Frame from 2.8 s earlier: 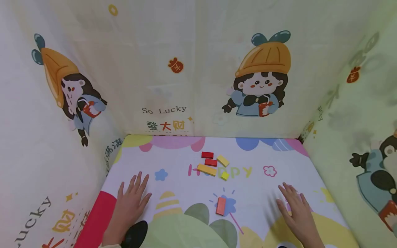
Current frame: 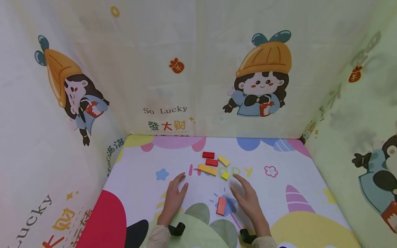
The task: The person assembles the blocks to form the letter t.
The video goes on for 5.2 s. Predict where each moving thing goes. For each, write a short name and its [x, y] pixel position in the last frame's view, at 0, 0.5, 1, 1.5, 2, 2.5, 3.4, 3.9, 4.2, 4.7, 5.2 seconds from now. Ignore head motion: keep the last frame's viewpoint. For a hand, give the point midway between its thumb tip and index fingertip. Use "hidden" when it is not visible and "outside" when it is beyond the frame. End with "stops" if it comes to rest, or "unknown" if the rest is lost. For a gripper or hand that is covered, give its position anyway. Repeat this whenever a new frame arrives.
left hand: [185, 180] [192, 177] [197, 175] [199, 174] [200, 171] [201, 170] [201, 170] [203, 171] [203, 172] [200, 162] [203, 158]
right hand: [233, 184] [222, 179] [216, 177] [212, 176] [210, 178] [206, 179] [203, 179] [204, 181] [204, 179] stops

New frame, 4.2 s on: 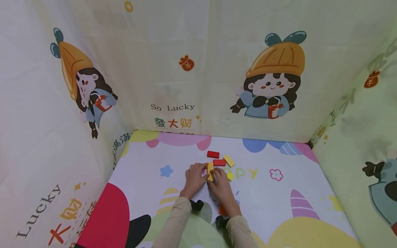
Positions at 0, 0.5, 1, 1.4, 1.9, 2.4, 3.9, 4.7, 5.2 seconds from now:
red block: [213, 154] [213, 154] [213, 155] [213, 154] [213, 154] [209, 156] [202, 159] stops
left hand: [208, 171] [205, 161] [209, 157] [211, 155] [210, 155] [206, 157] [199, 160] stops

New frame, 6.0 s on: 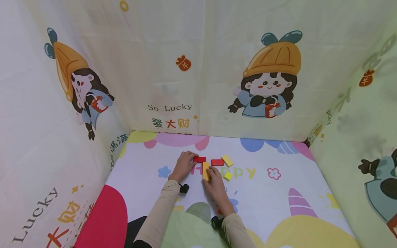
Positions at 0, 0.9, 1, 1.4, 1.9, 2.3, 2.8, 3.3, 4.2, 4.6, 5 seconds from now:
right hand: [203, 176] [204, 177] [204, 177] [206, 176] [212, 170] [215, 165] [215, 165] [214, 164] [209, 161] stops

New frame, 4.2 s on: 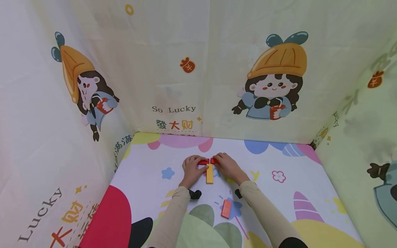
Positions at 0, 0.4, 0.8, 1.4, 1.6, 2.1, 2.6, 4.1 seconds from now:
right hand: [213, 163] [212, 164] [212, 164] [212, 164] [212, 164] [214, 163] [223, 162] [231, 179]

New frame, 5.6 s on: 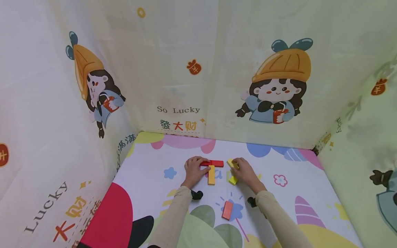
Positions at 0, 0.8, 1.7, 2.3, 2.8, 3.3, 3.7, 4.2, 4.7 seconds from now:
short yellow block: [233, 164] [230, 160] [221, 156] [219, 155] [220, 155] [217, 154] [214, 154] stops
right hand: [232, 167] [230, 162] [221, 157] [219, 155] [221, 154] [218, 154] [214, 154] [211, 155] [211, 156]

